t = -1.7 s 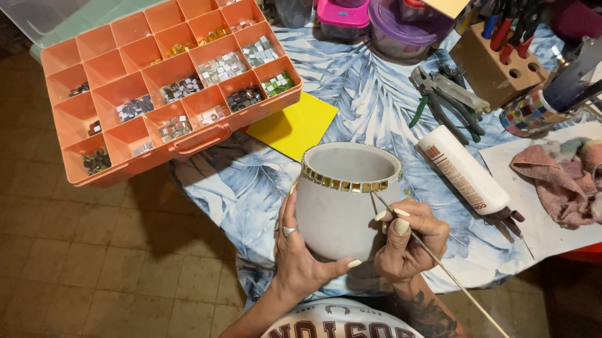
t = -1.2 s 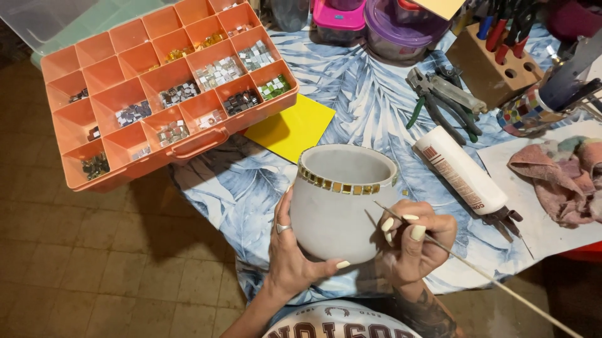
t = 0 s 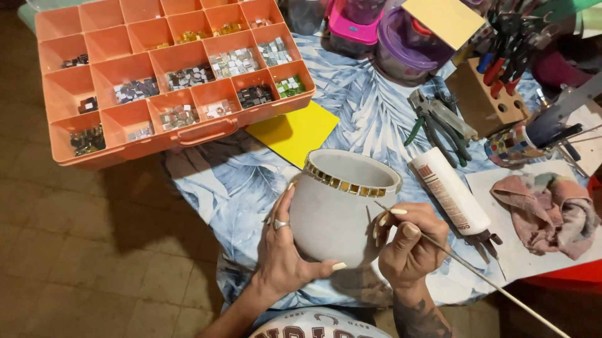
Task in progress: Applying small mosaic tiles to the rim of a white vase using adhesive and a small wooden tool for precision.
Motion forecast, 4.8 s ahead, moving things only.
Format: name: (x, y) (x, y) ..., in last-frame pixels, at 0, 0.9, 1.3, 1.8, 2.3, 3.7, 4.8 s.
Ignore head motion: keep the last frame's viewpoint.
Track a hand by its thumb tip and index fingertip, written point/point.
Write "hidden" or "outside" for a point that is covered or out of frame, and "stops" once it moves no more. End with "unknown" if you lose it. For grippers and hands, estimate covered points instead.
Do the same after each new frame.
thin wooden stick: (472, 269) (457, 237) (463, 228) (481, 273) (470, 272) (466, 271) (479, 204)
right hand: (414, 226)/(399, 215) (441, 232)/(421, 222) (446, 219)/(431, 213) (414, 219)/(400, 206) (409, 217)/(399, 205) (406, 216)/(397, 203) (453, 209)/(435, 210)

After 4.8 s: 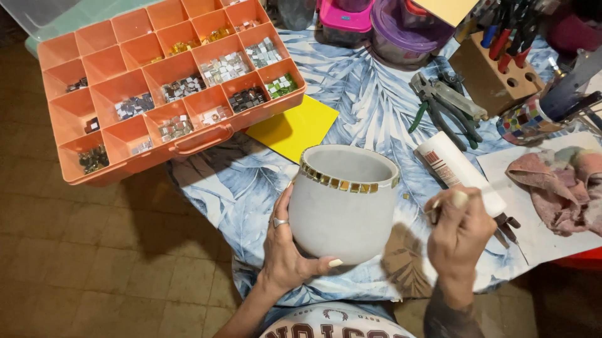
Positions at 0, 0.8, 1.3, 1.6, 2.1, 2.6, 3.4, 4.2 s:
thin wooden stick: (484, 189) (368, 130) stops
right hand: (455, 196)/(438, 198) (386, 198)/(384, 172) (380, 190)/(377, 177) (380, 189)/(377, 177) (378, 189)/(376, 178) (378, 192)/(378, 172) (374, 188)/(376, 176) (374, 187)/(378, 178)

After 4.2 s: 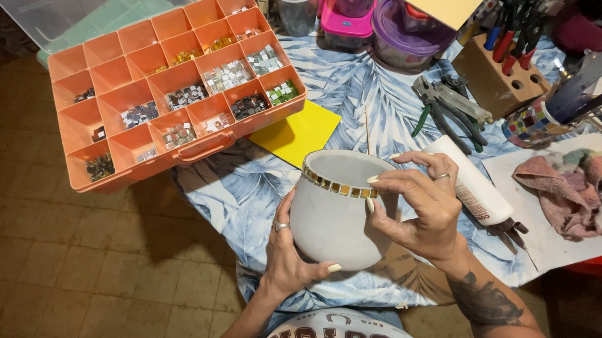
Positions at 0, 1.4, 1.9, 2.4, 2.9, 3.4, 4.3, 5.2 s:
white vase with gold tiled rim: (342, 210) (348, 211) (356, 217) (352, 217) (347, 212) stops
left hand: (336, 267)/(291, 189) (331, 269)/(291, 189) (337, 273)/(299, 194) (358, 279)/(295, 195) (352, 277)/(293, 189) (352, 275)/(292, 187) (350, 279)/(287, 193) (354, 280)/(293, 195)
right hand: (374, 194)/(377, 185) (380, 244)/(411, 181) (387, 245)/(416, 188) (367, 249)/(417, 191) (442, 211)/(424, 187) (415, 206)/(415, 200) (372, 216)/(383, 203) (375, 212)/(385, 200)

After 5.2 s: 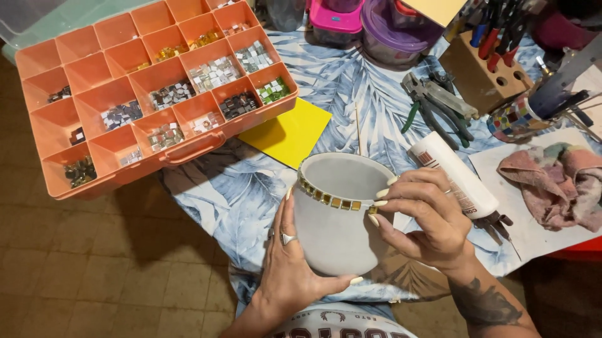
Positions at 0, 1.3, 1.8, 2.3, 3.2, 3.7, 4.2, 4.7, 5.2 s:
small gold mosaic tile: (373, 210) (366, 207) stops
right hand: (373, 214)/(383, 202) (372, 212)/(370, 198) (370, 211)/(369, 198) (370, 211)/(368, 200) (370, 212)/(366, 200) (414, 215)/(411, 189) (374, 217)/(376, 194) (369, 209)/(366, 198) (368, 208)/(366, 199)

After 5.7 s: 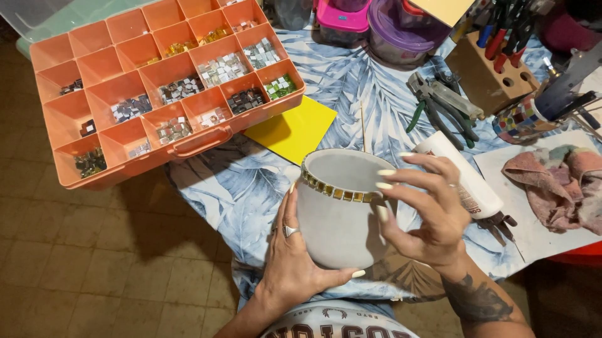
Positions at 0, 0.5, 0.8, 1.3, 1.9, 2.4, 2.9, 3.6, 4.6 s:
right hand: (384, 205)/(387, 188) (380, 214)/(373, 206) (381, 217)/(375, 205) (378, 213)/(372, 206) (371, 209)/(376, 188) (361, 211)/(372, 188) stops

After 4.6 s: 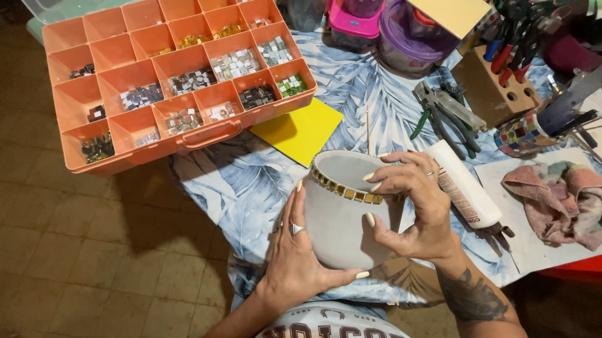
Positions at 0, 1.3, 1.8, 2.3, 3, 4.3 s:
right hand: (371, 212)/(382, 191) (381, 202)/(382, 194) stops

